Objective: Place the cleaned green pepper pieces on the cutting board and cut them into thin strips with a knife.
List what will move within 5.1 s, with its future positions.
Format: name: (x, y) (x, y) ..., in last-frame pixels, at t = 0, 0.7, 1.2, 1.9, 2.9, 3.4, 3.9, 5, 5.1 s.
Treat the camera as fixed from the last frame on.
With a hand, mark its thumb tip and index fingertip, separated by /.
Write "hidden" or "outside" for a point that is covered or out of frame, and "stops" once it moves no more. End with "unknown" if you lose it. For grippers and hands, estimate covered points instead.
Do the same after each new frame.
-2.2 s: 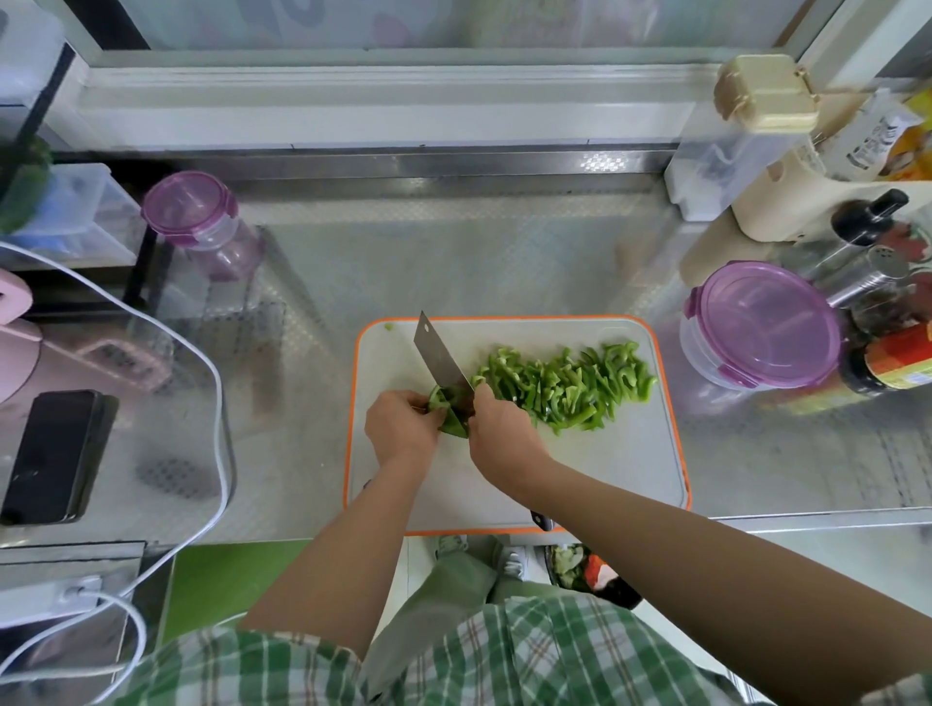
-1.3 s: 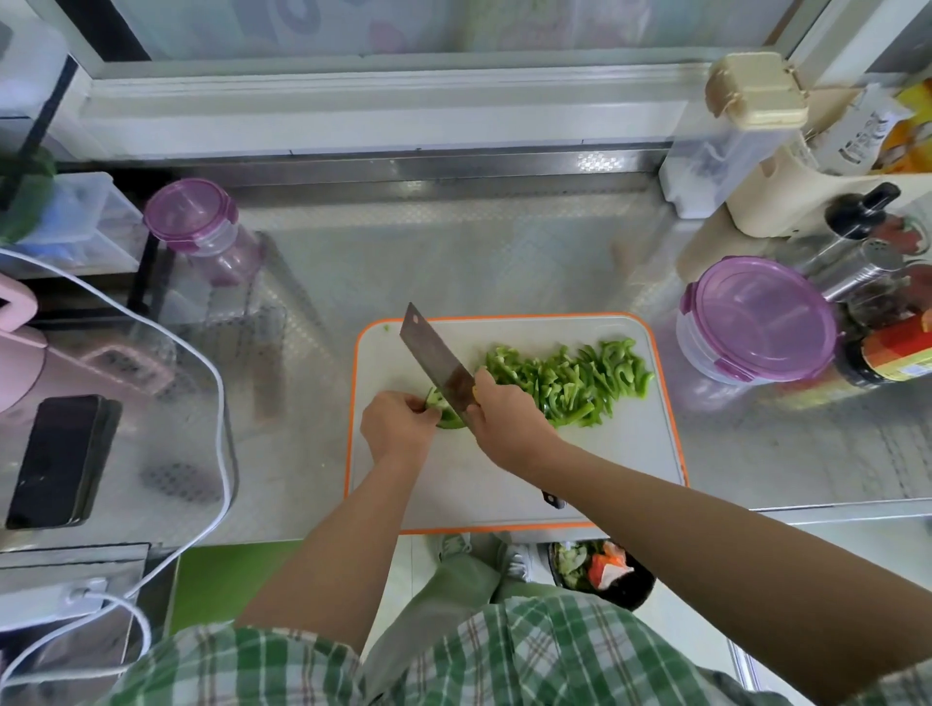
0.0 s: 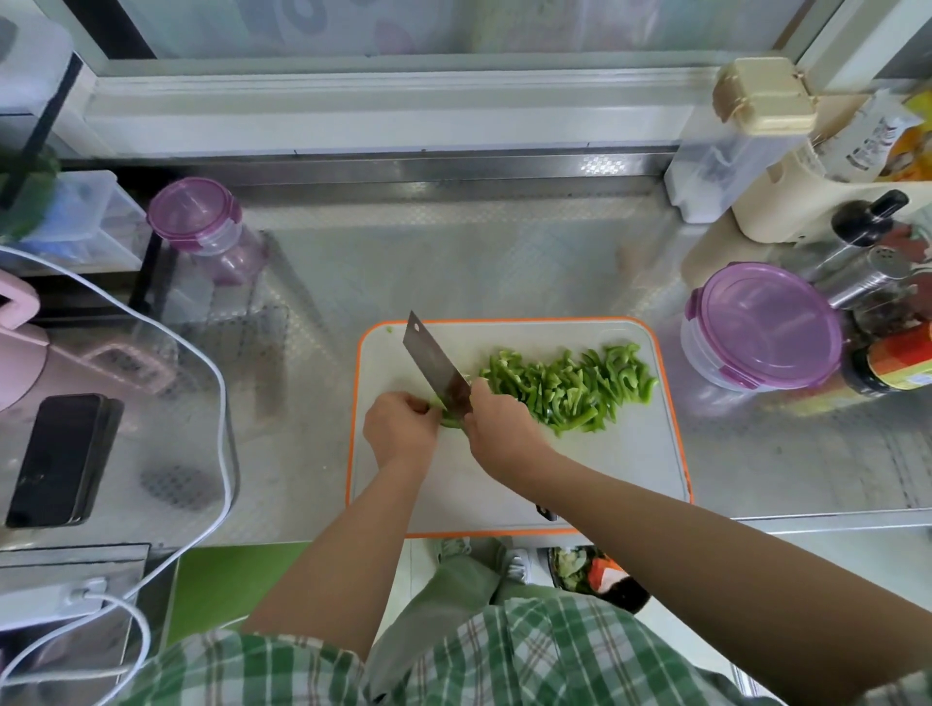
kitchen knife with black handle: (469, 412) (465, 395) (457, 413) (462, 400) (447, 409) (472, 398) (460, 404) (661, 379) (679, 383)
left hand: (435, 407)/(434, 411) (435, 404)/(431, 413) (436, 402)/(432, 410) (432, 414)/(427, 413) (432, 410)/(435, 411) (418, 394)/(424, 402) (390, 420)/(386, 415) (502, 365)/(486, 341) (510, 362)/(487, 337)
right hand: (476, 413)/(477, 407) (466, 395)/(472, 396) (467, 419)/(467, 413) (460, 398)/(468, 398) (455, 416)/(450, 407) (472, 398)/(479, 392) (460, 400)/(468, 397) (664, 386)/(670, 374) (691, 397)/(691, 379)

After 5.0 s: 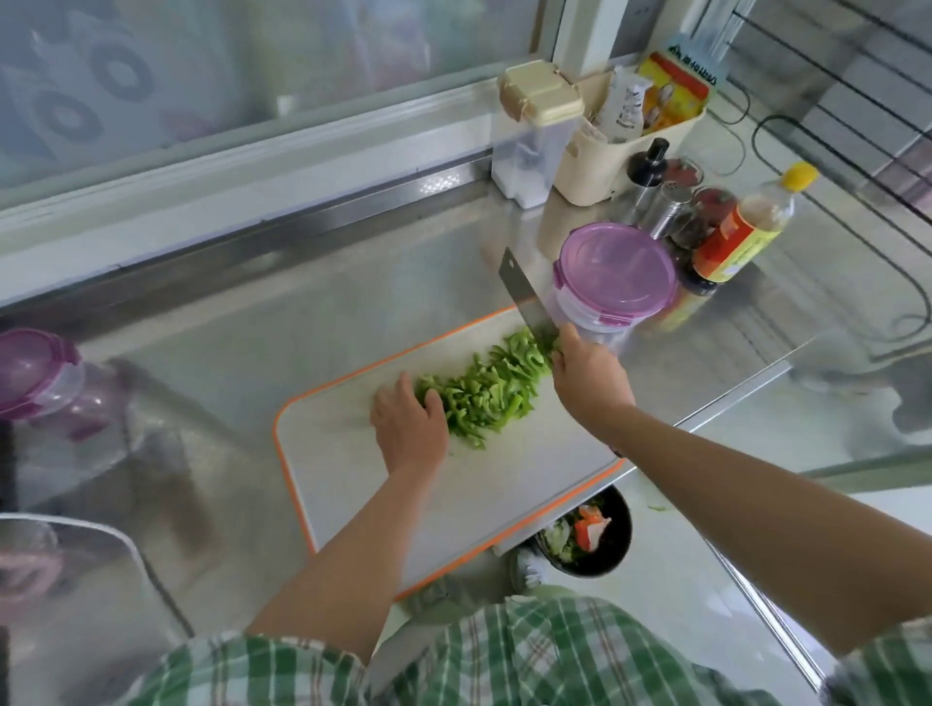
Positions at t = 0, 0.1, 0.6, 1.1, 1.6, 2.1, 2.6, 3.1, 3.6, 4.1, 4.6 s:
kitchen knife with black handle: (559, 346) (574, 344) (533, 370) (514, 402) (519, 377) (508, 393) (525, 413) (511, 389) (545, 389) (544, 396) (479, 469)
pile of green pepper strips: (488, 387) (488, 387) (494, 389) (487, 411) (483, 416) (481, 419) (504, 438) (497, 436) (491, 443) stops
left hand: (424, 392)/(400, 376) (430, 386)/(399, 372) (447, 385)/(422, 367) (461, 406)/(437, 385) (418, 398)/(397, 376) (433, 403)/(413, 386) (461, 424)/(438, 406) (437, 411)/(416, 397) (508, 386)/(499, 359) (512, 397)/(517, 414) (440, 465)/(475, 479)
right hand: (564, 351)/(564, 340) (587, 351)/(582, 337) (558, 378)/(538, 364) (538, 413)/(519, 399) (526, 382)/(526, 375) (522, 394)/(518, 391) (537, 417)/(528, 407) (524, 390)/(513, 381) (546, 378)/(550, 385) (555, 406)/(553, 402) (516, 458)/(475, 433)

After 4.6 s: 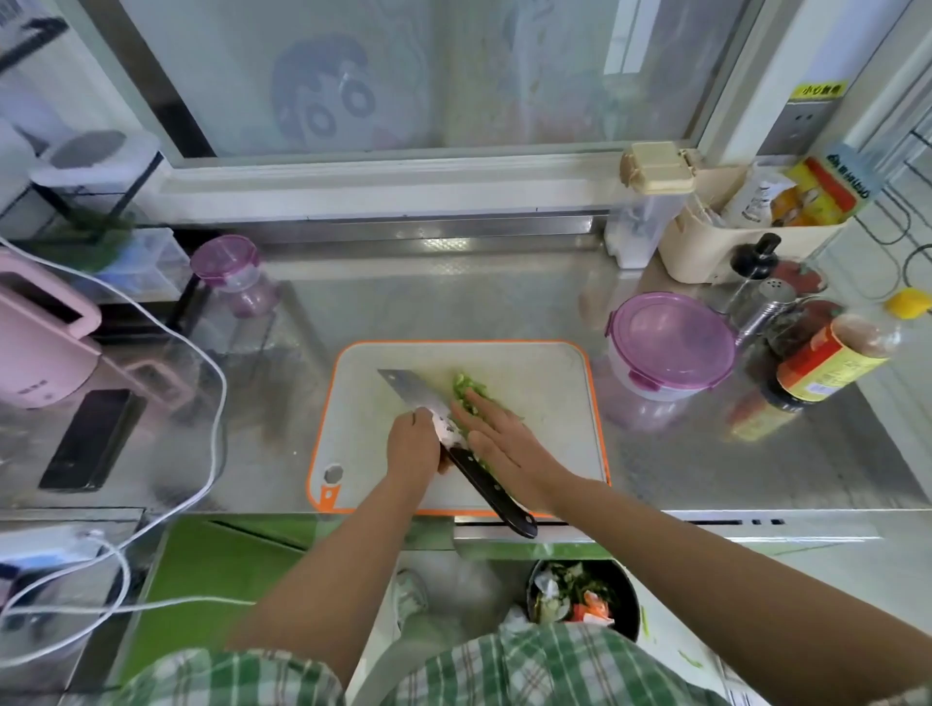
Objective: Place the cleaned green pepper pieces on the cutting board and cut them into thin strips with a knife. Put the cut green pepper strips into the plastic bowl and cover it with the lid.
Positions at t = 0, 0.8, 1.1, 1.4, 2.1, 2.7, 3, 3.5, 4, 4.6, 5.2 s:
kitchen knife with black handle: (451, 441) (431, 446) (421, 445) (410, 443) (275, 436) (274, 458) stops
large round purple lid: (671, 341) (671, 341) (671, 341) (671, 341) (671, 341) (671, 341) (671, 341) (671, 341) (666, 340) (594, 407) (592, 420)
clear plastic bowl: (664, 354) (664, 354) (664, 354) (664, 354) (664, 354) (664, 354) (664, 354) (664, 354) (658, 354) (590, 415) (588, 429)
left hand: (420, 419)/(438, 440) (396, 411)/(412, 430) (388, 414)/(399, 432) (377, 414)/(384, 432) (259, 431)/(271, 440) (251, 451)/(251, 445) (348, 431)/(364, 423) (517, 431)/(526, 422) (542, 400)/(555, 393) (572, 416)/(546, 414) (563, 425)/(529, 407)
right hand: (468, 430)/(452, 401) (448, 422)/(437, 401) (451, 420)/(441, 404) (447, 413)/(447, 391) (267, 465)/(287, 413) (276, 476)/(281, 461) (412, 426)/(395, 425) (649, 393)/(644, 412) (644, 374)/(633, 384) (630, 445)/(630, 459) (627, 461)/(622, 483)

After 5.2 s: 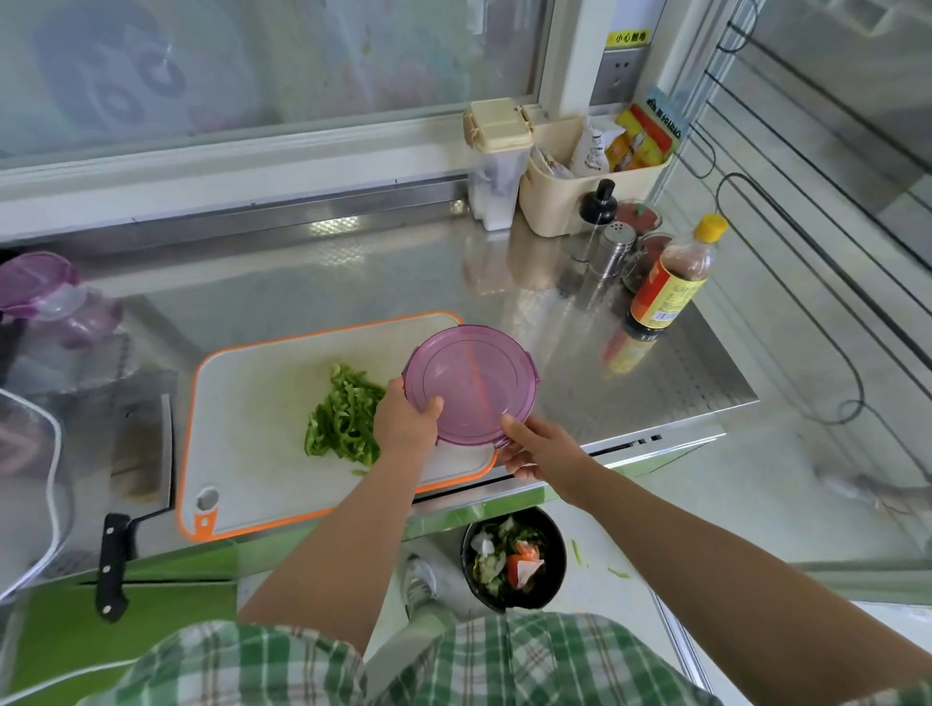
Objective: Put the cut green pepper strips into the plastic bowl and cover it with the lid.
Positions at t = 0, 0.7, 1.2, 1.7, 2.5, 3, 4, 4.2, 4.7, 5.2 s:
large round purple lid: (470, 384) (469, 383) (473, 387) (478, 397) (482, 402) (478, 404) (478, 394) (473, 392) (505, 372) (536, 355)
clear plastic bowl: (470, 393) (469, 393) (474, 397) (477, 408) (480, 411) (477, 412) (475, 402) (470, 401) (476, 396) (495, 377)
left hand: (441, 395)/(408, 384) (438, 396)/(405, 384) (441, 399)/(423, 386) (439, 401)/(427, 373) (441, 401)/(416, 377) (458, 343)/(449, 361) (411, 344)/(416, 362) (390, 361)/(429, 384) (486, 368)/(444, 348) (506, 356)/(436, 344)
right hand: (500, 417)/(500, 438) (505, 409)/(500, 448) (510, 340)/(522, 359) (516, 344)/(525, 364) (481, 328)/(494, 346) (481, 348)/(489, 339) (462, 455)/(451, 373) (454, 451)/(443, 383) (493, 410)/(500, 352) (545, 356)/(528, 356)

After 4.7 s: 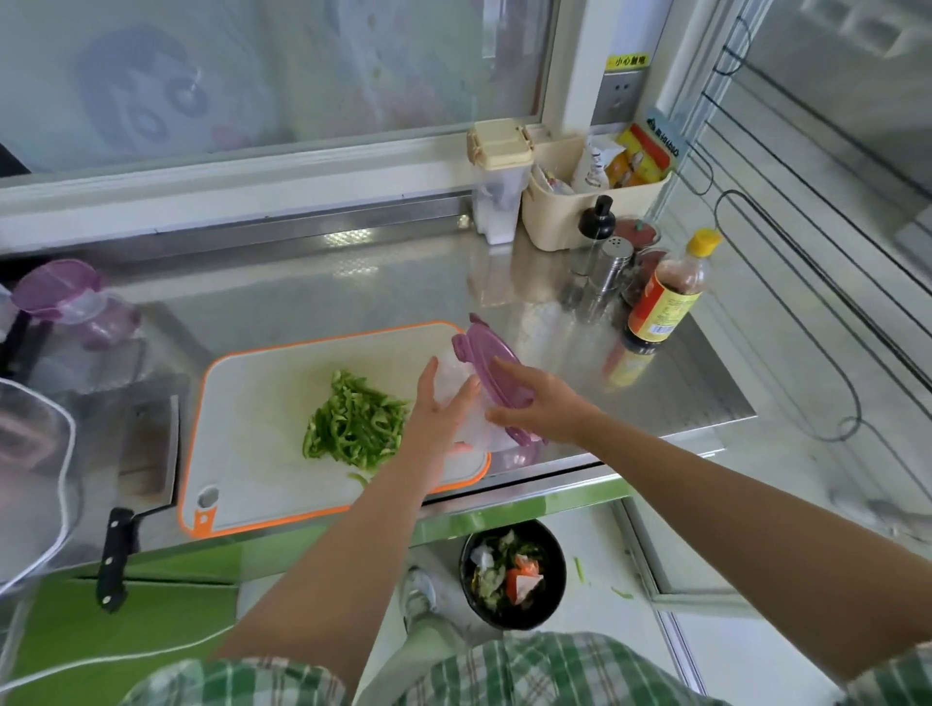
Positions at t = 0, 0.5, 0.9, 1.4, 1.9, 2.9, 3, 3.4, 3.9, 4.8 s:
pile of green pepper strips: (354, 422) (354, 422) (354, 422) (354, 422) (354, 422) (354, 422) (354, 422) (354, 422) (354, 422) (369, 464)
large round purple lid: (498, 380) (527, 364) (591, 369) (565, 384) stops
clear plastic bowl: (470, 403) (490, 385) (459, 388) (429, 530) (343, 625) (374, 634) (378, 634) (385, 611) (397, 607) (403, 586)
white cutting board with orange rim: (336, 425) (336, 425) (336, 425) (336, 425) (336, 425) (342, 467) stops
left hand: (476, 375)/(438, 355) (496, 363)/(431, 351) (417, 408)/(396, 394) (371, 521)/(380, 512) (281, 606)/(302, 593) (311, 619)/(333, 600) (314, 620)/(335, 602) (319, 601)/(338, 582) (334, 609)/(350, 587) (348, 599)/(353, 576)
right hand: (483, 416)/(493, 360) (534, 364)/(518, 364) (615, 385)/(619, 374) (475, 447)/(478, 449) (385, 484)/(378, 508) (402, 549)/(402, 561) (404, 560)/(407, 560) (427, 557)/(426, 562) (426, 543)/(458, 583) (403, 529)/(400, 488)

